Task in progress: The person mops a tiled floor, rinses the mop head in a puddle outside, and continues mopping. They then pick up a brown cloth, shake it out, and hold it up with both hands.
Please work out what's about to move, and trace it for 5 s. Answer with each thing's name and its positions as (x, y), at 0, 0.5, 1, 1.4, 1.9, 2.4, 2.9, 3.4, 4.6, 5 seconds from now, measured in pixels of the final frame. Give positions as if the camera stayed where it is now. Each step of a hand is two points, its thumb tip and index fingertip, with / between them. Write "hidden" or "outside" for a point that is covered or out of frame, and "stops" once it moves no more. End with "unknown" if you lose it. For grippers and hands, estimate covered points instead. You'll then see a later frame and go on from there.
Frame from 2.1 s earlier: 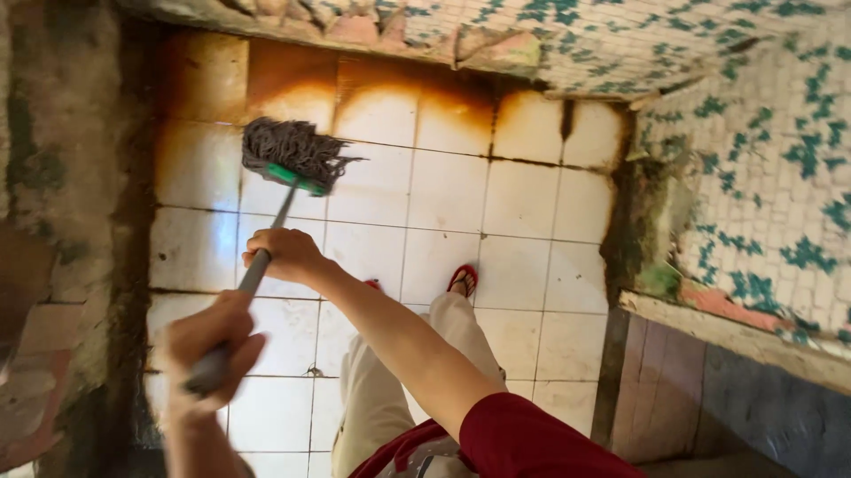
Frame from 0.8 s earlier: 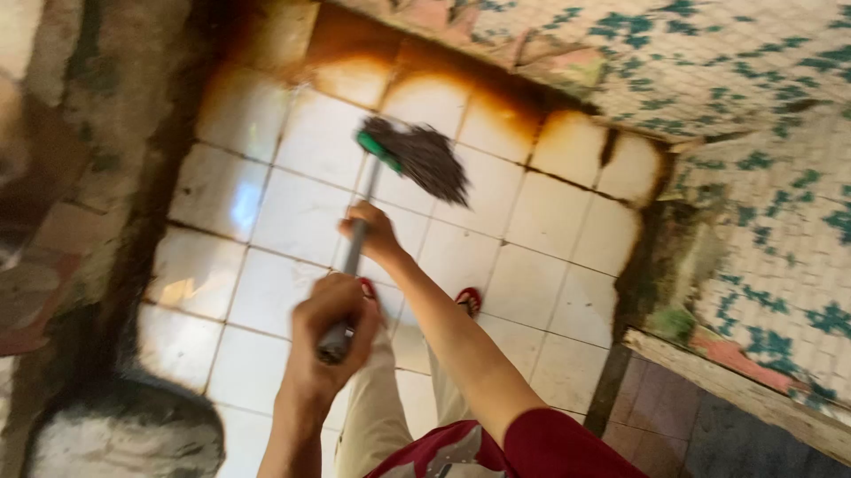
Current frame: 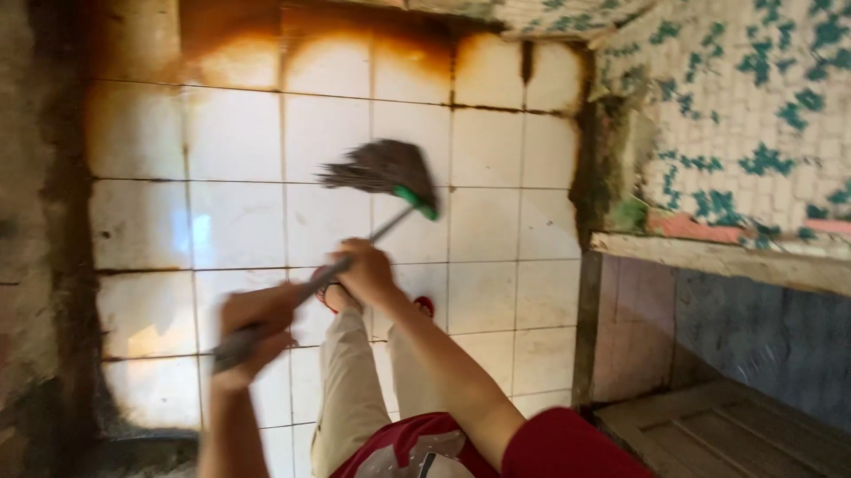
string mop with grey handle and green clamp: (414, 203) (536, 203) (248, 211) (216, 225) (522, 237) (528, 233) (247, 250) (418, 263) (570, 298) (564, 236)
left hand: (285, 338)/(276, 332) (474, 313)/(458, 312) (231, 389)/(219, 404) (163, 426)/(146, 441) (427, 360)/(412, 350) (464, 380)/(450, 378) (244, 440)/(233, 472) (297, 464)/(269, 466) (556, 382)/(552, 376) (525, 332)/(522, 325)
right hand: (332, 259)/(340, 260) (467, 243)/(477, 247) (228, 296)/(241, 290) (173, 321)/(190, 321) (440, 274)/(438, 276) (451, 283)/(456, 285) (215, 322)/(228, 321) (318, 314)/(324, 314) (502, 297)/(500, 306) (477, 253)/(479, 262)

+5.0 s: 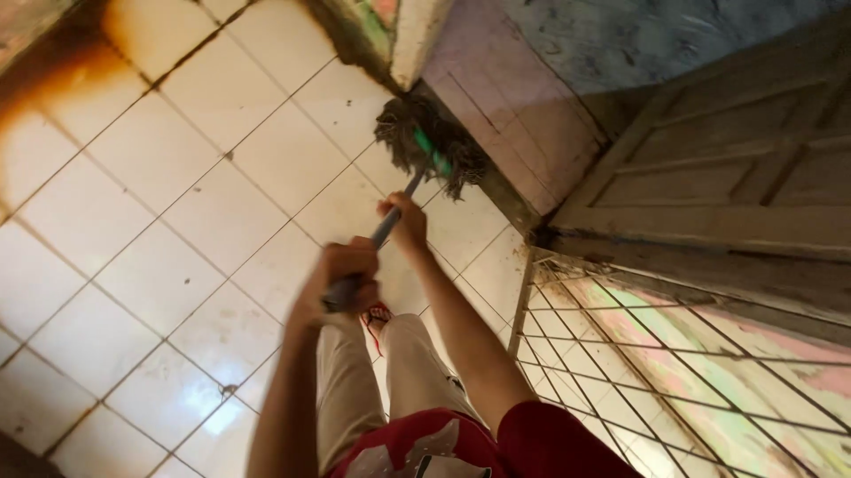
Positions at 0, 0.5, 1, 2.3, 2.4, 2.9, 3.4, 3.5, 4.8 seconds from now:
string mop with grey handle and green clamp: (429, 154) (482, 235) (430, 145) (539, 101) (573, 126) (512, 114) (367, 33) (402, 55) (285, 267)
left hand: (368, 285)/(353, 280) (383, 286)/(375, 282) (376, 253)/(356, 247) (486, 197)/(474, 191) (506, 207)/(494, 198) (494, 206)/(487, 204) (475, 178)/(472, 183) (478, 181)/(471, 189) (269, 461)/(249, 472)
right hand: (379, 207)/(388, 214) (410, 247)/(416, 257) (364, 202)/(368, 207) (458, 164)/(459, 164) (488, 175)/(490, 176) (445, 172)/(453, 176) (383, 150)/(391, 140) (394, 152)/(402, 150) (260, 320)/(279, 319)

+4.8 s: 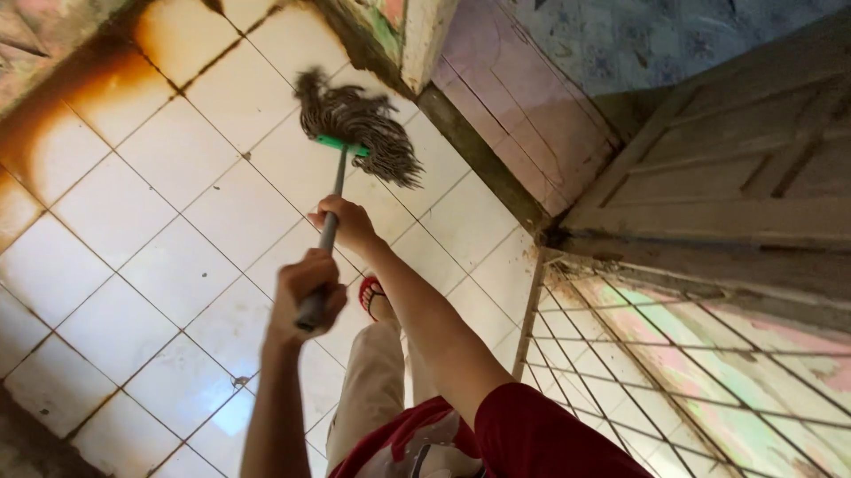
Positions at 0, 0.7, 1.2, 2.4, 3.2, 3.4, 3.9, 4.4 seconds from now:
string mop with grey handle and green clamp: (343, 147) (498, 343) (439, 273) (230, 418) (433, 66) (302, 49) (181, 161) (416, 103)
left hand: (340, 288)/(326, 290) (420, 444)/(404, 441) (452, 455)/(435, 461) outside (448, 218)/(431, 226) (381, 184)/(366, 197) (332, 262)/(321, 273) (388, 255)/(378, 266)
right hand: (311, 220)/(327, 223) (423, 330)/(431, 340) (411, 324)/(425, 324) (284, 469)/(301, 461) (441, 149)/(455, 147) (360, 155)/(373, 151) (286, 257)/(299, 247) (416, 188)/(426, 187)

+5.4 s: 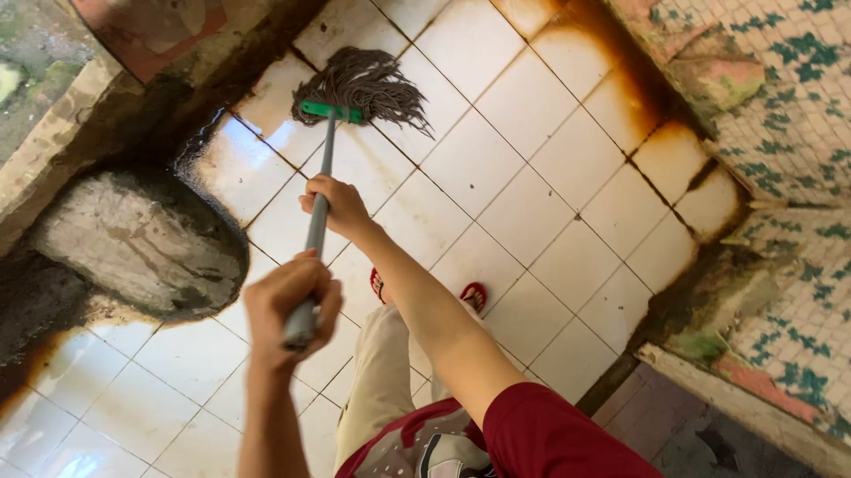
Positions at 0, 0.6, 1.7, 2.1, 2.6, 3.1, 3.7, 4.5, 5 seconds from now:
string mop with grey handle and green clamp: (332, 114) (560, 383) (279, 190) (460, 337) (538, 378) (295, 262) (503, 392) (413, 312) (174, 194)
left hand: (328, 278)/(315, 294) (483, 421)/(482, 414) (222, 367)/(199, 380) (298, 415)/(282, 395) (389, 453)/(371, 443) (199, 436)/(173, 452) outside outside (47, 341)/(25, 367)
right hand: (302, 201)/(319, 205) (494, 359)/(495, 359) (245, 256)/(262, 260) (375, 315)/(380, 320) (440, 359)/(445, 366) (242, 307)/(258, 309) (405, 357)/(409, 362) (361, 325)/(369, 329) (154, 244)/(178, 239)

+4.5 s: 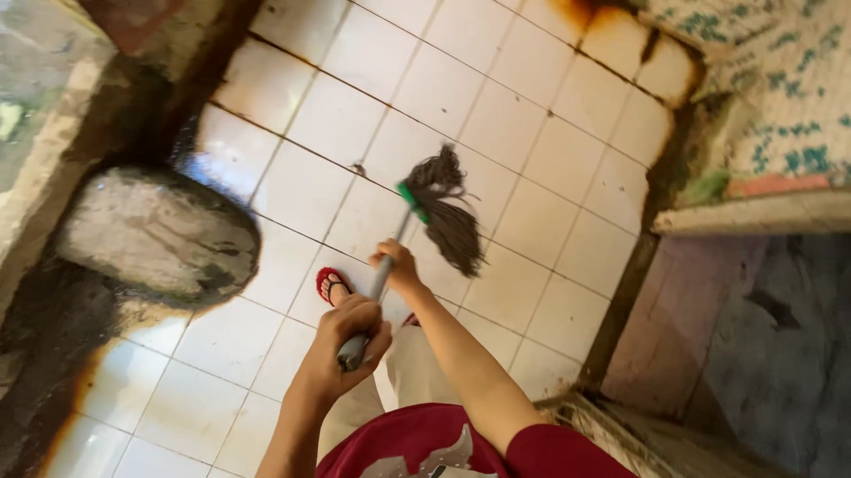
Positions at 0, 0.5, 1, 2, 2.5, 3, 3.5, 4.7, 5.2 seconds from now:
string mop with grey handle and green clamp: (414, 204) (184, 138) outside outside outside outside outside (381, 122) (434, 174)
brown cloth mat: hidden outside outside outside outside outside outside (424, 208) (556, 165)
left hand: (383, 335)/(364, 339) (107, 251)/(94, 274) (46, 78)/(27, 95) outside outside outside outside (400, 104)/(385, 87) (437, 145)/(424, 142)
right hand: (374, 256)/(382, 260) (173, 211)/(192, 205) (165, 88)/(169, 80) outside outside outside outside (482, 192)/(477, 194) (597, 199)/(591, 193)

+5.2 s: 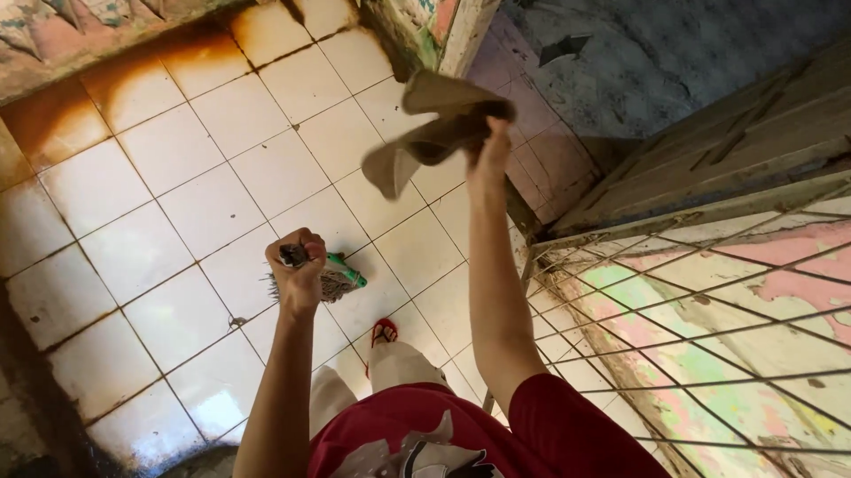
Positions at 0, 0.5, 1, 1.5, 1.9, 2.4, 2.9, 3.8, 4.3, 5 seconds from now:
string mop with grey handle and green clamp: (340, 270) (356, 264) (294, 233) (327, 245) (463, 312) (564, 261) (455, 341) (539, 423) outside outside
brown cloth mat: (436, 126) (415, 188) stops
left hand: (318, 248)/(304, 259) (336, 260)/(323, 277) (319, 347)/(296, 363) (288, 355)/(272, 374) (414, 438)/(401, 436) (512, 398)/(499, 403) outside outside outside outside
right hand: (490, 120)/(484, 116) (444, 274)/(452, 263) (296, 283)/(303, 283) (309, 297)/(323, 299) (429, 346)/(429, 347) (511, 350)/(513, 315) (398, 361)/(414, 366) (473, 430)/(483, 436) outside outside

